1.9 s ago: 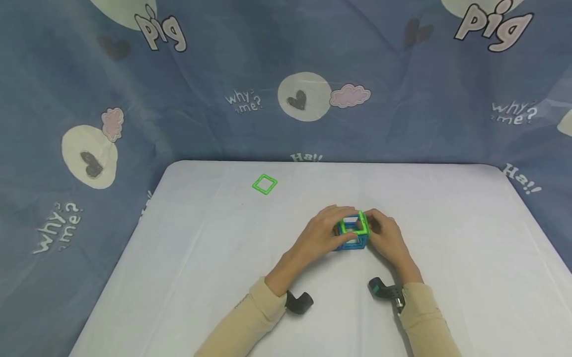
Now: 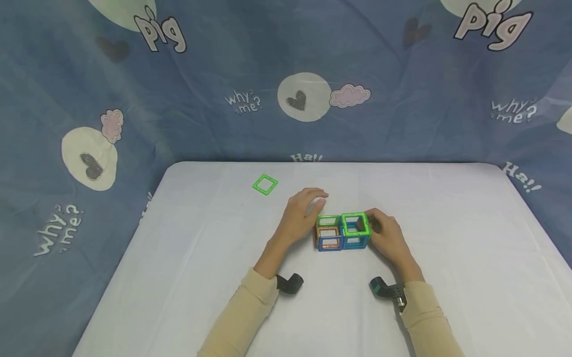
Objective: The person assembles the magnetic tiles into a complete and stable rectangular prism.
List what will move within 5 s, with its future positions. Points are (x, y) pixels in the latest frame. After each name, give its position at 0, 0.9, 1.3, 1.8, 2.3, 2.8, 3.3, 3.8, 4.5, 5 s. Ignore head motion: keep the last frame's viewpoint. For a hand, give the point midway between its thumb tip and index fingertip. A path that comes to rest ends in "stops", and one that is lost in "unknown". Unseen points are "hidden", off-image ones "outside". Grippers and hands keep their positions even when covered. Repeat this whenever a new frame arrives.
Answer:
green square magnetic tile: (265, 184) (265, 184) (266, 185) (264, 184) (264, 187) (269, 189) (277, 186) (299, 200) (309, 207) (319, 216)
left hand: (317, 197) (275, 189) (262, 189) (260, 191) (259, 193) (262, 194) (267, 192) (285, 206) (295, 215) (304, 224)

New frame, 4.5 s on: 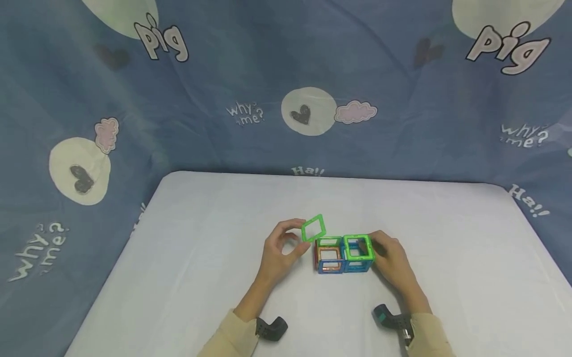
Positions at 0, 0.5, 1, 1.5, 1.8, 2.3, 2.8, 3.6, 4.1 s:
green square magnetic tile: (314, 228) (324, 238) (327, 244) (330, 244) (333, 248) stops
left hand: (297, 233) (306, 243) (311, 247) (314, 248) (318, 250) (318, 249) (318, 251) (322, 257) (323, 255)

